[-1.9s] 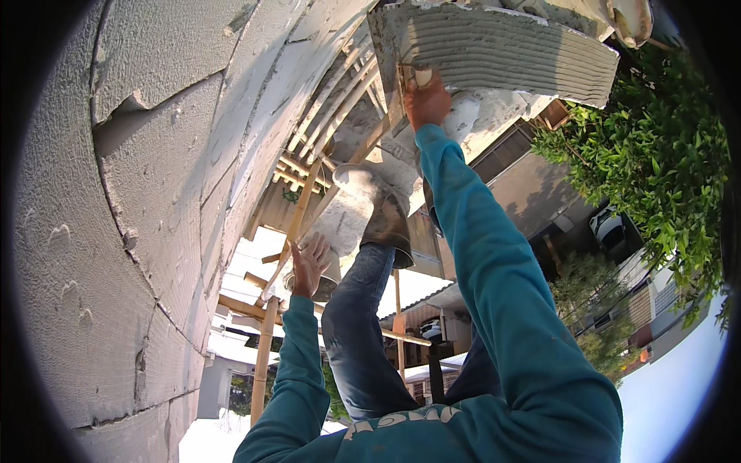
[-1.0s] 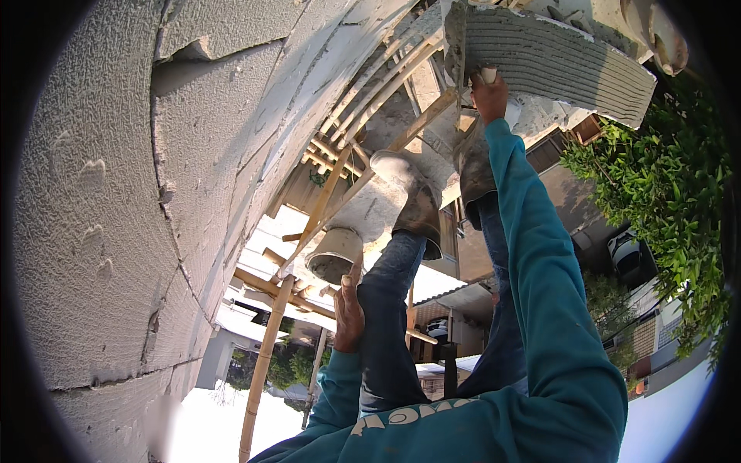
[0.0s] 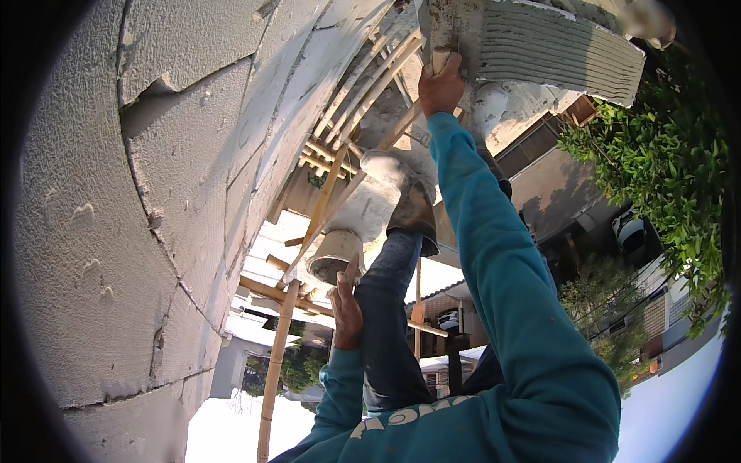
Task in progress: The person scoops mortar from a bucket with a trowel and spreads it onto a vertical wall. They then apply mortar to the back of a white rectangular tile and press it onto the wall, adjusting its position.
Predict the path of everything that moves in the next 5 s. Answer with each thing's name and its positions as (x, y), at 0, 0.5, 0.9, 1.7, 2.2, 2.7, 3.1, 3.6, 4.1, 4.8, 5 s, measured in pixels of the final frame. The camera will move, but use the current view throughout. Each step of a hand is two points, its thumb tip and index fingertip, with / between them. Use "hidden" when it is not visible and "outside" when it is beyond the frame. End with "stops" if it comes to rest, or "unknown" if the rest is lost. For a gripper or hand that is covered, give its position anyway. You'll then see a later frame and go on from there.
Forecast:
notched metal trowel with wooden handle: (446, 32) (504, 40) (490, 73) (497, 47) (584, 65) (623, 104) (592, 73) (510, 40) hidden hidden hidden
left hand: (338, 274)/(356, 257) (344, 269)/(361, 252) (349, 272)/(364, 257) (339, 265)/(360, 250) (335, 251)/(353, 240) (333, 240)/(344, 234) (335, 237)/(351, 231) (340, 245)/(351, 238) (328, 225)/(336, 226) (367, 15)/(381, 31) outside/(404, 7)
right hand: (425, 65)/(446, 58) (481, 74)/(498, 65) (503, 75)/(496, 71) (483, 50)/(480, 48) (583, 74)/(580, 68) (631, 110)/(628, 108) (597, 76)/(597, 81) (524, 50)/(524, 51) unknown

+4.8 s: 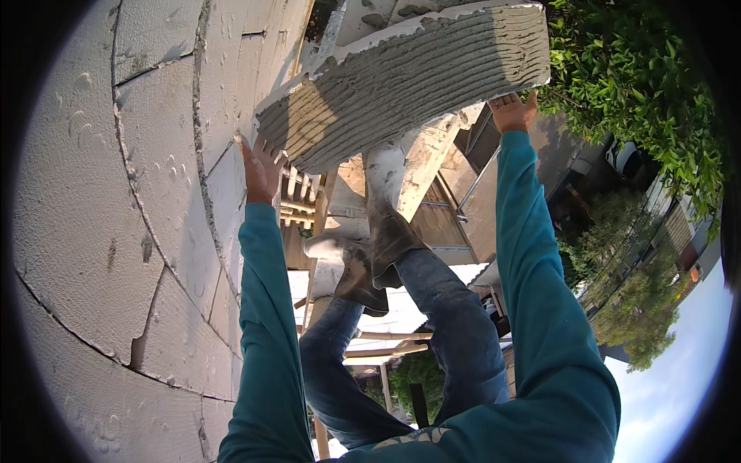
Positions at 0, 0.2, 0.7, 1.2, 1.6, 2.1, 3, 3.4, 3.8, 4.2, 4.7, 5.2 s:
white rectangular block tile: (408, 79) (407, 82) (394, 85) (384, 122) (397, 327) outside outside outside hidden hidden hidden hidden
left hand: (239, 140)/(266, 134) (242, 116)/(271, 105) (233, 95)/(258, 90) (228, 141)/(252, 132) (236, 325)/(250, 298) outside/(235, 456) outside outside outside outside outside outside
right hand: (537, 90)/(509, 90) (539, 87)/(510, 76) (547, 82)/(516, 71) (543, 109)/(515, 98) (597, 246)/(565, 208) unknown

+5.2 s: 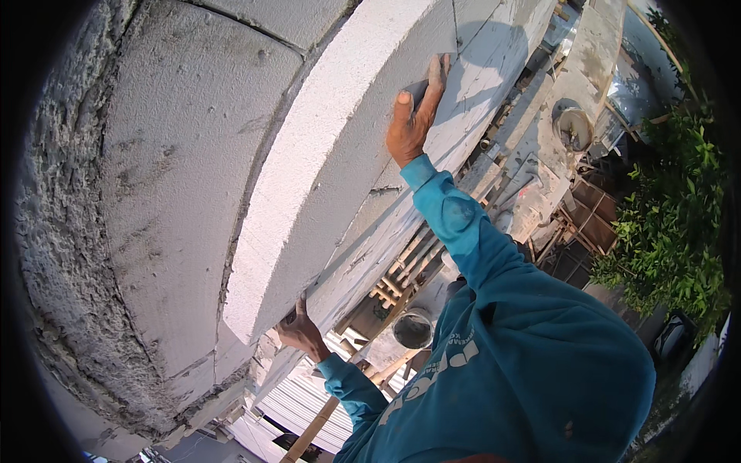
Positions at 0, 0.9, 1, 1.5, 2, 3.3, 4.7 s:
white rectangular block tile: (336, 150) (302, 220) (307, 208) (314, 195) (221, 189) (302, 137) (297, 222)
red claw hammer: (519, 192) (519, 192) (519, 192) (519, 192) (519, 192) (524, 187) (396, 202)
left hand: (300, 294)/(290, 304) (284, 303)/(280, 308) (276, 301)/(277, 308) (248, 325)/(241, 318) (221, 326)/(207, 330) (233, 347)/(213, 339) (279, 285)/(236, 311)
right hand: (404, 96)/(442, 57) (403, 55)/(470, 27) (377, 69)/(449, 40) (337, 86)/(400, 50) (499, 199)/(504, 197) (511, 208)/(513, 211) (376, 208)/(383, 214)

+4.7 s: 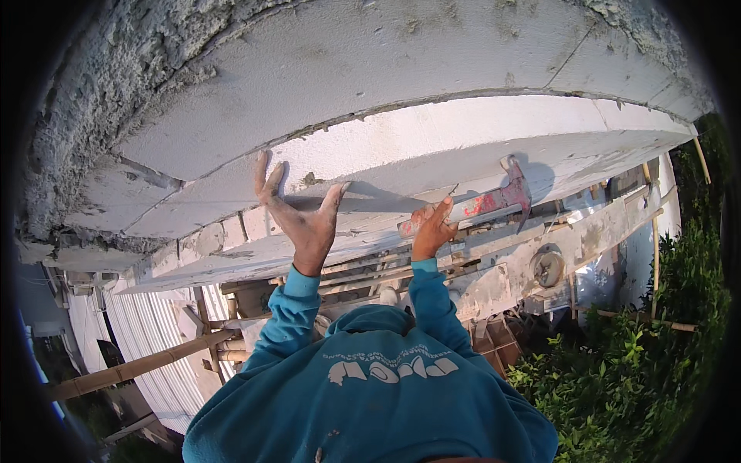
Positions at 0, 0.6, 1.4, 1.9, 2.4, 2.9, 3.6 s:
white rectangular block tile: (446, 150) (433, 154) (436, 153) (451, 148) (460, 141) (457, 139) (435, 152)
red claw hammer: (484, 204) (483, 209) (439, 208) (497, 238) (526, 185) (538, 191) (504, 215)
left hand: (343, 183)/(287, 163) (347, 184)/(286, 161) (336, 196)/(287, 166) (326, 191)/(278, 161) (319, 188)/(273, 160) (317, 192)/(270, 162) (338, 192)/(289, 164)
right hand: (450, 199)/(440, 209) (449, 215)/(442, 224) (421, 214)/(423, 209) (452, 202)/(442, 209) (483, 178)/(471, 196) (496, 174)/(483, 192) (476, 194)/(466, 211)

